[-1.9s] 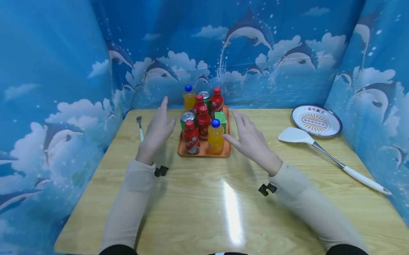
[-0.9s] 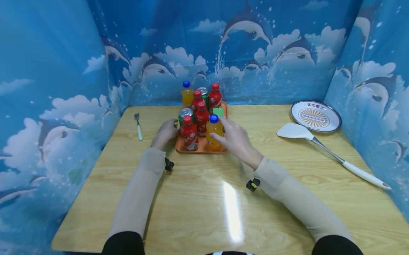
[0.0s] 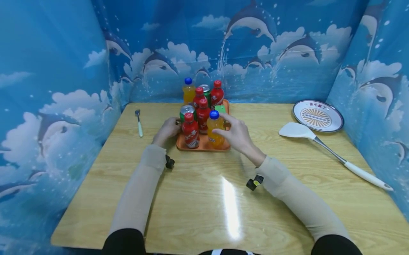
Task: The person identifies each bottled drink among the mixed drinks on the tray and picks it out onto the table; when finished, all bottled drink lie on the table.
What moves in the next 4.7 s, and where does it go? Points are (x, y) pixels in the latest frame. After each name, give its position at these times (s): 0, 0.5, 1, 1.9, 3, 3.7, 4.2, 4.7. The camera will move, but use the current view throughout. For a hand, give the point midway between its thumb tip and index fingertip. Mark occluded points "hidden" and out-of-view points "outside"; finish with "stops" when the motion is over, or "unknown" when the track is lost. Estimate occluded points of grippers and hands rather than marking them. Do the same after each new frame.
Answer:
orange soda bottle with blue cap: (216, 130) (219, 120) (235, 100) (239, 89) (236, 93) (236, 94) (232, 90) (232, 90)
right hand: (213, 122) (221, 109) (238, 88) (244, 78) (241, 85) (243, 86) (237, 76) (206, 101)

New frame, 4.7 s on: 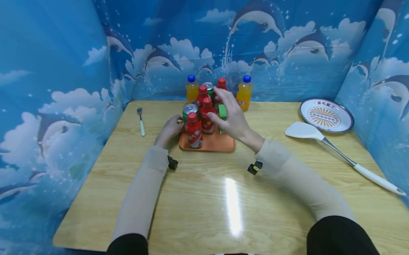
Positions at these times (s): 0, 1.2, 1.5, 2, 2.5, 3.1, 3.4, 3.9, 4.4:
red drink bottle with red cap: (194, 131) (194, 131) (193, 131) (194, 131) (198, 125) (209, 109) (220, 99) (240, 87) (257, 87)
right hand: (210, 101) (193, 126) (192, 126) (193, 126) (199, 119) (214, 101) (225, 90) (245, 77) (261, 78)

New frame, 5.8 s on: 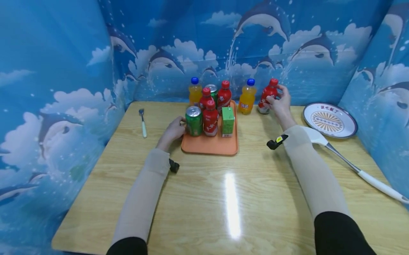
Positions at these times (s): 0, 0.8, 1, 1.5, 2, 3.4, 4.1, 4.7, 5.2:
red drink bottle with red cap: (210, 118) (210, 118) (210, 118) (210, 118) (210, 118) (215, 107) (227, 96) (243, 95) (250, 98)
right hand: (271, 89) (274, 79) (250, 86) (220, 102) (211, 112) (214, 102) (230, 87) (247, 85) (254, 89)

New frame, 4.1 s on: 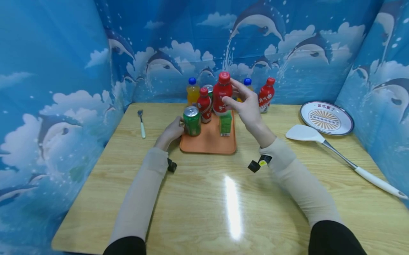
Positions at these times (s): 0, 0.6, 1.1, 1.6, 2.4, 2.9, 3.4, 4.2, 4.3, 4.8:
red drink bottle with red cap: (222, 94) (238, 93) (246, 97) (250, 102) (248, 106) (242, 107) stops
right hand: (226, 87) (243, 85) (251, 89) (252, 96) (252, 99) (256, 96) (216, 93) (204, 98) (203, 99) (203, 102)

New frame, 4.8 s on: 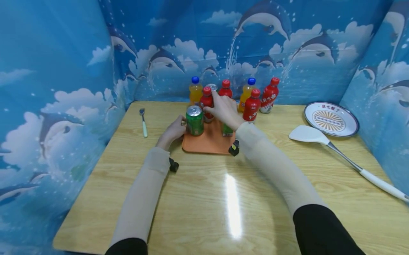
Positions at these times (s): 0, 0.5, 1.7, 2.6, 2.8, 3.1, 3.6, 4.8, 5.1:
red drink bottle with red cap: (207, 104) (207, 104) (211, 90) (222, 81) (224, 83) (229, 87) (244, 87) (276, 97) (275, 99)
right hand: (206, 101) (205, 103) (213, 83) (225, 75) (228, 76) (234, 78) (250, 78) (282, 88) (280, 91)

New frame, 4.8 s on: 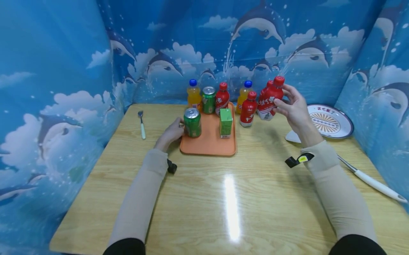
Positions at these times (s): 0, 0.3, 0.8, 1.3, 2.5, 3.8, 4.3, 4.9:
red drink bottle with red cap: (272, 98) (271, 101) (268, 107) stops
right hand: (277, 90) (276, 94) (272, 99) (271, 103) (248, 83) (222, 93) stops

